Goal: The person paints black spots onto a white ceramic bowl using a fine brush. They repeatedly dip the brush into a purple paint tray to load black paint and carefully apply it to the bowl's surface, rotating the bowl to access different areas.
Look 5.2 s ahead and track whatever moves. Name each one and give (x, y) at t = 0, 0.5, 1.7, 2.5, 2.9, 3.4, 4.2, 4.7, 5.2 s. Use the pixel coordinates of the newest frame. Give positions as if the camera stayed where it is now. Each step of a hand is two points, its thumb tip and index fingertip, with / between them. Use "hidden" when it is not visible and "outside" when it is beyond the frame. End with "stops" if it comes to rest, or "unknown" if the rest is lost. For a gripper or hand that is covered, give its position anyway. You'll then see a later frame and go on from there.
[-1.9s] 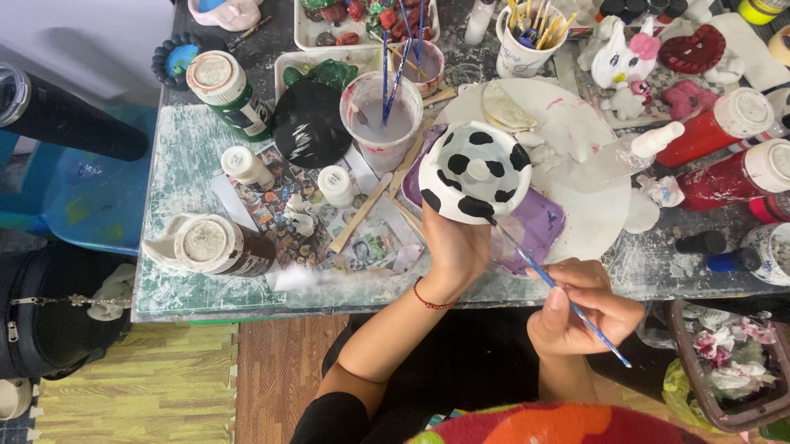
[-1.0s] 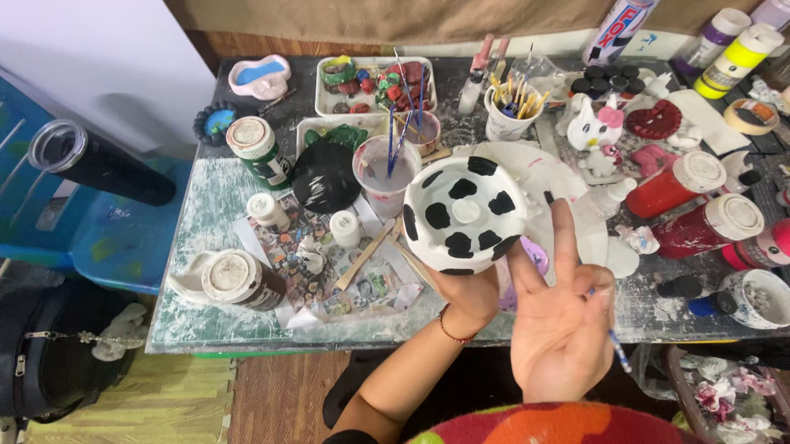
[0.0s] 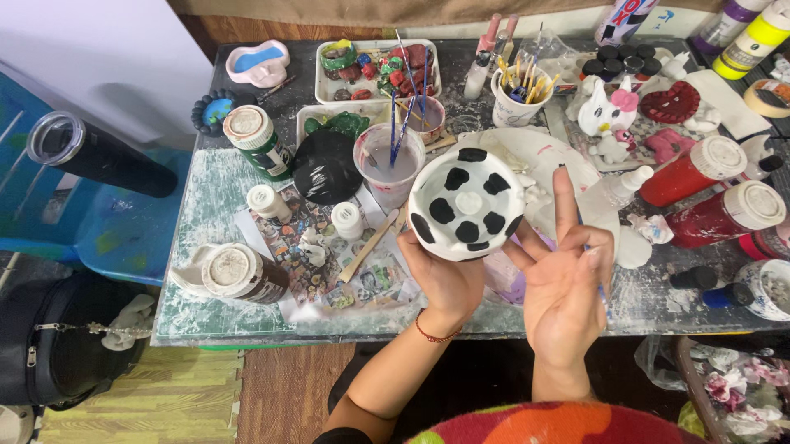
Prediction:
white ceramic bowl with black spots: (465, 203) (459, 219) (474, 206) (469, 205) stops
fine blue paintbrush: (589, 247) (618, 267) (545, 320) (538, 326) (524, 324) (522, 326) (519, 328) (520, 326) (528, 332)
left hand: (411, 226)/(435, 189) (420, 224)/(433, 190) (451, 224)/(439, 198) (484, 225)/(437, 202) (441, 226)/(435, 199) (427, 225)/(428, 193) (426, 224)/(424, 193) (429, 228)/(424, 195) (425, 223)/(424, 195)
right hand: (596, 249)/(564, 242) (628, 283)/(593, 268) (562, 334)/(564, 304) (560, 331)/(562, 316) (530, 326)/(539, 309) (532, 332)/(541, 316) (527, 337)/(539, 316) (526, 337)/(536, 317) (538, 345)/(550, 326)

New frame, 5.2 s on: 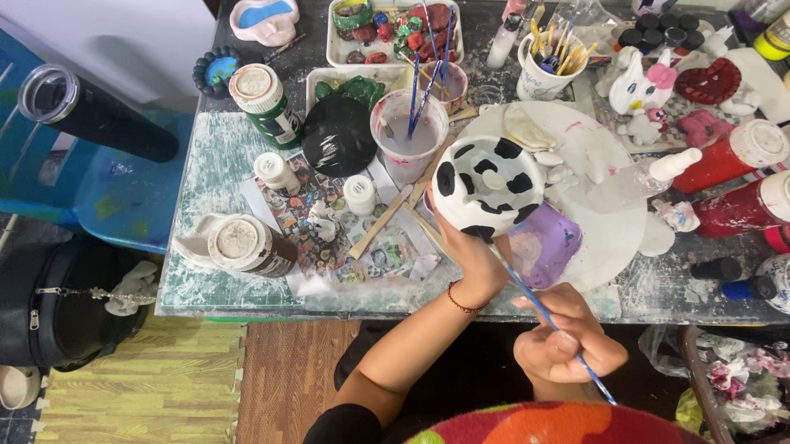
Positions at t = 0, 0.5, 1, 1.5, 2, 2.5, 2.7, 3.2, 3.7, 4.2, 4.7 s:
white ceramic bowl with black spots: (488, 185) (482, 183) (478, 174) (505, 171) (548, 172) (560, 169) (549, 163) (583, 136) (537, 122) (515, 136) (521, 146)
fine blue paintbrush: (551, 323) (545, 319) (659, 293) (642, 236) (670, 225) (698, 221) (696, 211) (738, 193) (718, 261) (568, 292) (568, 292)
left hand: (442, 202)/(441, 172) (448, 206)/(441, 177) (434, 196)/(441, 161) (451, 195)/(455, 152) (478, 188)/(486, 147) (490, 179)/(524, 160) (481, 178)/(510, 167) (466, 140)/(545, 129) (430, 136)/(513, 117) (408, 148)/(488, 130) (412, 151)/(496, 138)
right hand: (563, 338)/(575, 318) (561, 339)/(570, 320) (672, 313)/(630, 289) (678, 258)/(634, 251) (704, 236)/(659, 226) (741, 224)/(689, 214) (732, 211)/(685, 201) outside/(730, 179) (747, 322)/(709, 279) (569, 298)/(592, 300) (570, 295)/(592, 296)

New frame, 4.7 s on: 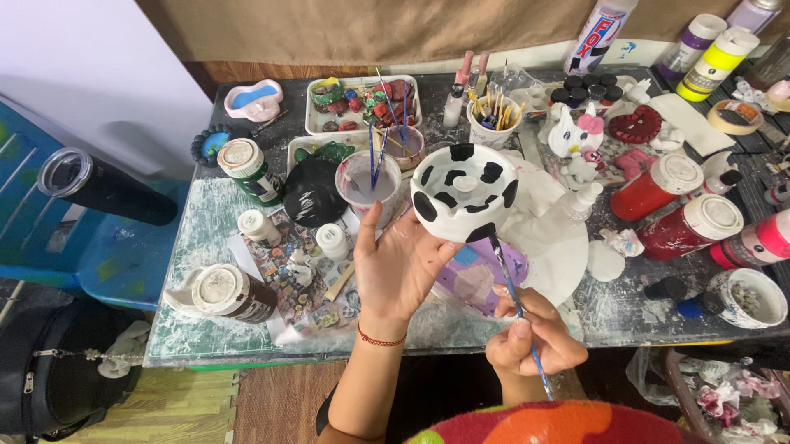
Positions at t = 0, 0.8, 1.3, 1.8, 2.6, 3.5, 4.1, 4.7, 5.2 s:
white ceramic bowl with black spots: (464, 192) (467, 195) (473, 198) (472, 199) (478, 204) (477, 205) (471, 203) (467, 198) (459, 208)
fine blue paintbrush: (521, 317) (525, 323) (524, 325) (526, 325) (525, 326) (525, 330) (522, 330) (543, 341) (554, 329)
left hand: (373, 202)/(443, 187) (377, 202)/(445, 192) (381, 202)/(453, 194) (379, 204)/(451, 196) (383, 201)/(457, 200) (382, 203)/(457, 200) (377, 204)/(450, 195) (372, 211)/(445, 188) (382, 249)/(435, 194)
right hand: (522, 319)/(543, 319) (532, 319)/(549, 319) (524, 317)/(543, 318) (530, 316)/(548, 317) (523, 326)/(546, 325) (518, 318)/(545, 320) (516, 331)/(545, 328) (540, 335)/(555, 323) (557, 327)/(574, 323)

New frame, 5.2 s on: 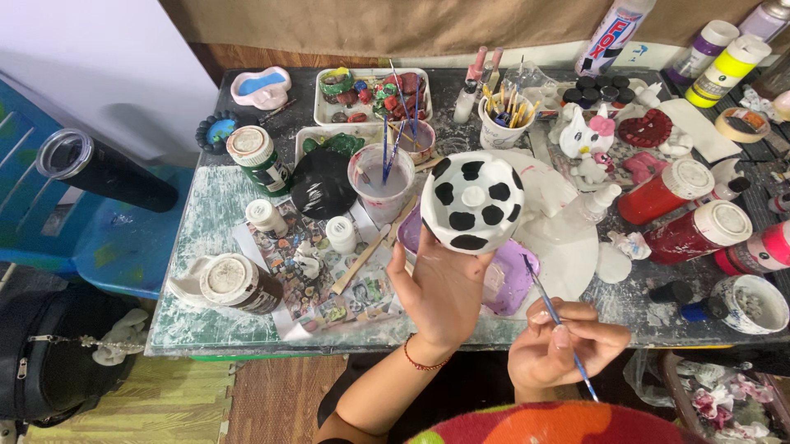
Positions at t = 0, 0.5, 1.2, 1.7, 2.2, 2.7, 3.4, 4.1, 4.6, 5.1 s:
white ceramic bowl with black spots: (472, 202) (476, 201) (443, 197) (401, 184) (357, 172) (381, 173) (389, 174) (389, 175) (390, 177) (402, 188)
fine blue paintbrush: (560, 327) (561, 330) (610, 299) (549, 276) (496, 237) (486, 229) (500, 220) (497, 222) (506, 233) (541, 338)
left hand: (393, 241)/(447, 187) (388, 252)/(455, 187) (392, 275)/(424, 189) (340, 254)/(382, 180) (291, 238)/(332, 170) (322, 237)/(360, 170) (330, 241)/(367, 172) (336, 239)/(367, 172) (344, 249)/(367, 179) (364, 270)/(384, 192)
right hand: (564, 325)/(580, 321) (563, 330)/(582, 327) (615, 298)/(611, 298) (537, 271)/(549, 270) (487, 237)/(491, 231) (481, 231)/(487, 226) (485, 218)/(490, 218) (483, 221)/(490, 223) (497, 231)/(502, 231) (530, 329)/(549, 320)

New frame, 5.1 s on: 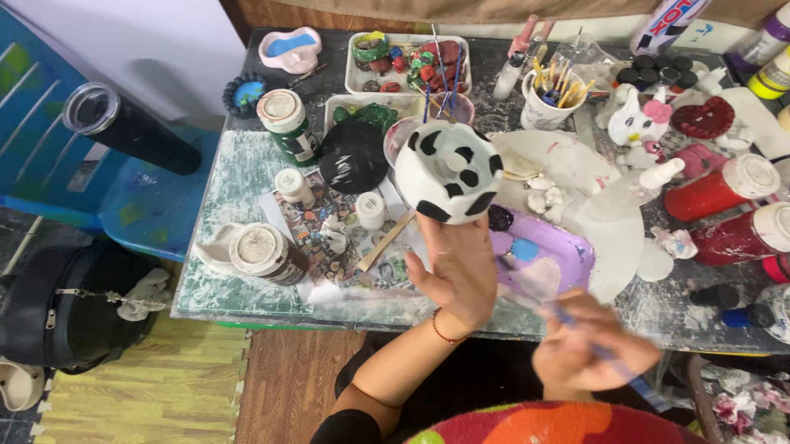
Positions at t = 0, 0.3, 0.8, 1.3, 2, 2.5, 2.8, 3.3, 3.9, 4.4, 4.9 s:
fine blue paintbrush: (586, 339) (507, 316) (506, 314) (513, 315) (510, 315) (505, 314) (506, 316) (518, 317) (507, 316) (509, 313) (519, 319)
left hand: (404, 255)/(426, 174) (406, 271)/(430, 183) (408, 273)/(424, 182) (408, 274)/(423, 185) (410, 277)/(429, 181) (410, 274)/(430, 183) stops
right hand: (576, 329)/(596, 321) (495, 310)/(513, 303) (494, 302)/(514, 298) (499, 302)/(521, 298) (497, 301)/(520, 297) (493, 303)/(514, 300) (497, 308)/(521, 307) (503, 312)/(539, 307) (497, 299)/(505, 306) (495, 295)/(519, 296) (509, 309)/(526, 312)

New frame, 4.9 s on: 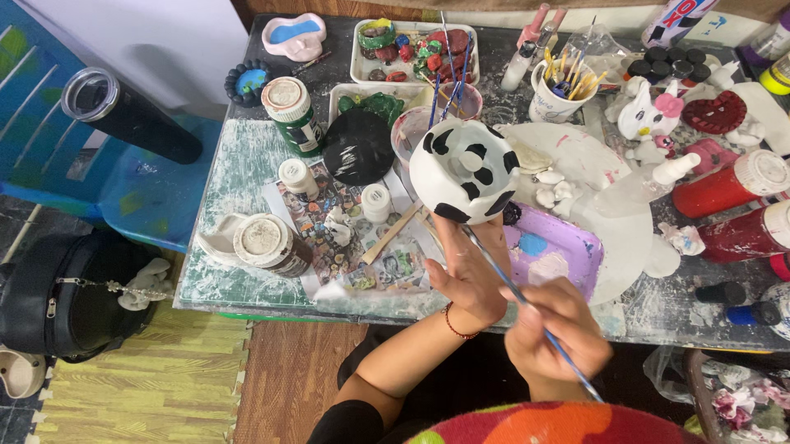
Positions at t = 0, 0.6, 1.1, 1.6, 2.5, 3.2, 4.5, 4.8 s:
white ceramic bowl with black spots: (464, 170) (504, 170) (535, 179) (561, 178) (513, 159) (487, 149) stops
fine blue paintbrush: (531, 313) (651, 329) (633, 302) (687, 288) (651, 274) (557, 263) stops
left hand: (423, 263)/(440, 175) (411, 236)/(468, 160) (441, 248)/(490, 166) (436, 242)/(511, 171) (398, 201)/(483, 153) (390, 183)/(466, 137) stops
right hand: (520, 303)/(538, 306) (649, 332)/(629, 308) (623, 320)/(612, 294) (705, 297)/(668, 286) (685, 275)/(629, 255) (550, 254)/(569, 255) (540, 258)/(553, 257) (547, 252)/(564, 255)

